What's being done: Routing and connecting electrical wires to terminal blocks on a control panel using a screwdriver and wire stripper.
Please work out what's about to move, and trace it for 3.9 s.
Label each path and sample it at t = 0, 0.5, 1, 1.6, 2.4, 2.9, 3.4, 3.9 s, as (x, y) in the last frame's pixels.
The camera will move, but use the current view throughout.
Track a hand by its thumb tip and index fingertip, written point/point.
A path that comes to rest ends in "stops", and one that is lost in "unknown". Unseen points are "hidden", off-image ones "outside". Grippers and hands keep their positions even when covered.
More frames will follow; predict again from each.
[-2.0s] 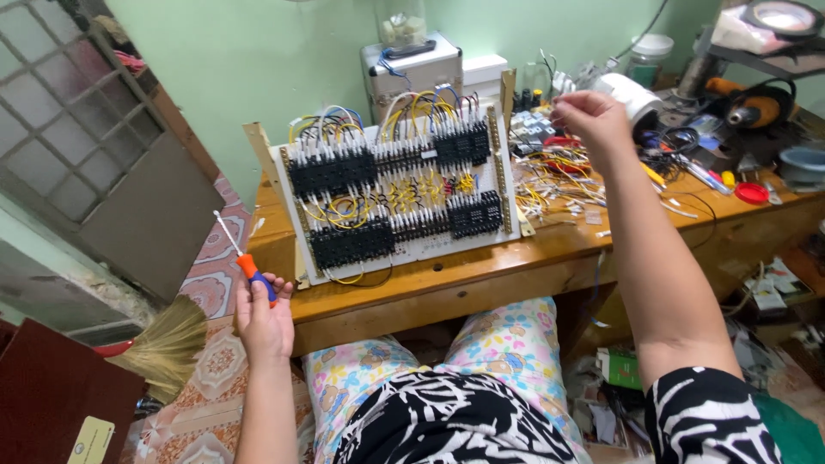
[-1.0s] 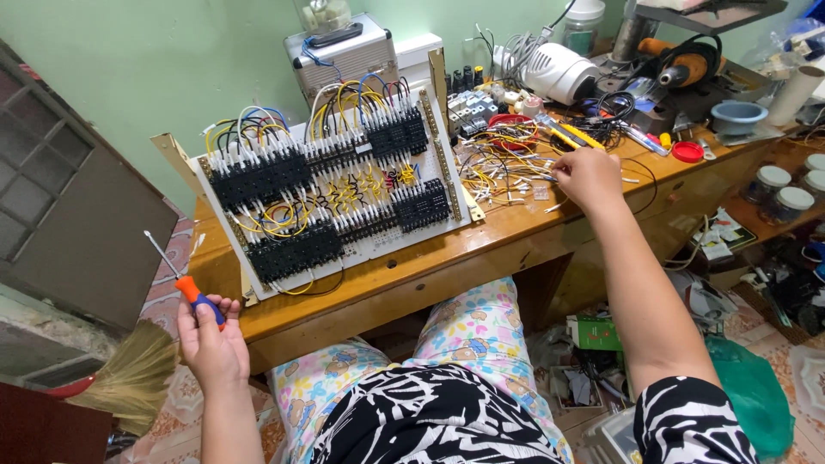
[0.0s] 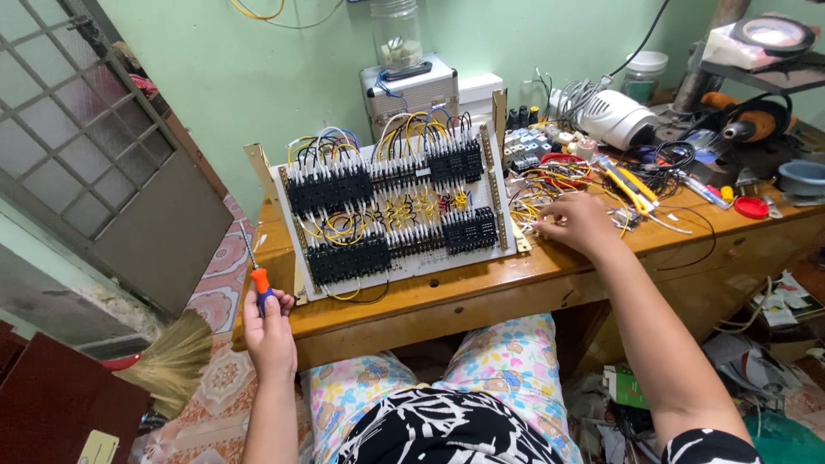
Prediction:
thin jumper wire with white ends: hidden hidden hidden hidden hidden (514, 190) (577, 151) (512, 179)
right hand: (533, 226)/(540, 219) (550, 226)/(547, 222) (549, 213)/(548, 207) (544, 228)/(546, 223) (556, 158)/(552, 163) (513, 187)/(508, 179) (565, 114)/(561, 111) (492, 149)/(489, 151)

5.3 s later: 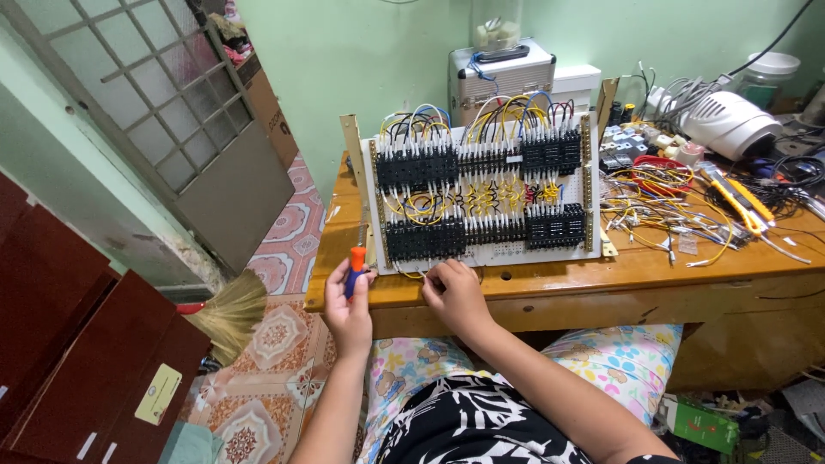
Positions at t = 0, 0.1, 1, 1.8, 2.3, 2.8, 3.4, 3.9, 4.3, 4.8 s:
orange and blue screwdriver: (357, 258) (347, 264) (353, 269) (383, 267) stops
thin jumper wire with white ends: (451, 268) (456, 271) (393, 265) stops
left hand: (362, 281)/(349, 262) (353, 290)/(341, 273) (350, 275)/(333, 263) (390, 273)/(384, 263) (383, 279)/(368, 245) (385, 276)/(368, 235) (375, 267)/(361, 240) (381, 275)/(367, 238) (395, 276)/(374, 243) (383, 278)/(369, 255)
right hand: (428, 282)/(430, 282) (425, 281)/(428, 282) (391, 278)/(395, 281) stops

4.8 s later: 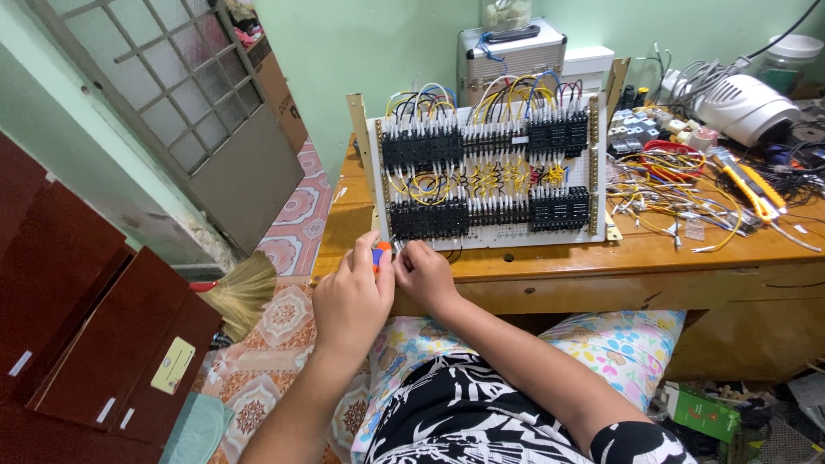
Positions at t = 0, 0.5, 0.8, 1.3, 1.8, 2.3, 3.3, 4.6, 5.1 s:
orange and blue screwdriver: (383, 250) (377, 249) (381, 247) (382, 248) (387, 248) (384, 249) (358, 258) (368, 257) (378, 253)
left hand: (388, 257)/(375, 234) (381, 249)/(363, 223) (385, 255)/(368, 210) (392, 251)/(373, 226) (396, 249)/(383, 224) (392, 258)/(379, 217) (355, 261)/(349, 254) (374, 259)/(365, 253) (381, 259)/(382, 232)

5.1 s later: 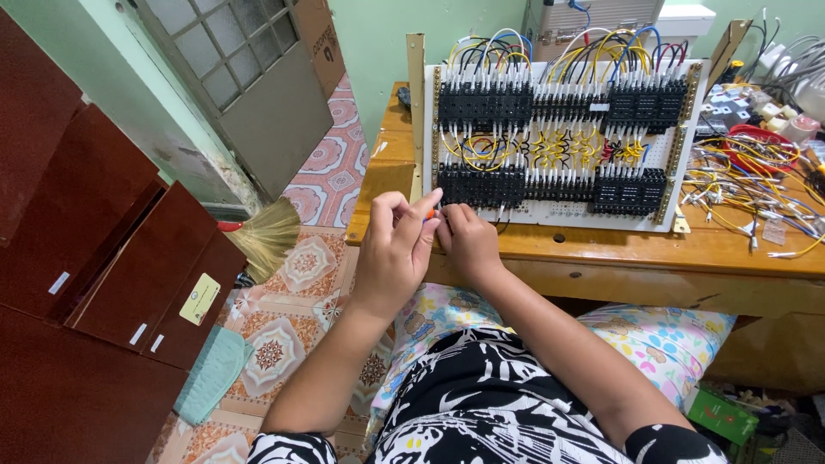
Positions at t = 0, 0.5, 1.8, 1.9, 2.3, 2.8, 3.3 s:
thin jumper wire with white ends: (440, 210) (437, 206) (438, 205) (439, 206) (437, 205) (445, 211) (468, 225)
left hand: (430, 222)/(435, 193) (423, 235)/(414, 207) (416, 240)/(412, 207) (424, 238)/(414, 210) (415, 238)/(410, 215) (423, 234)/(418, 214) (437, 245)/(431, 227)
right hand: (437, 219)/(443, 218) (436, 214)/(442, 217) (435, 213)/(442, 216) (435, 214)/(441, 216) (436, 211)/(442, 216) (439, 218)/(446, 208) (490, 215)/(501, 213)

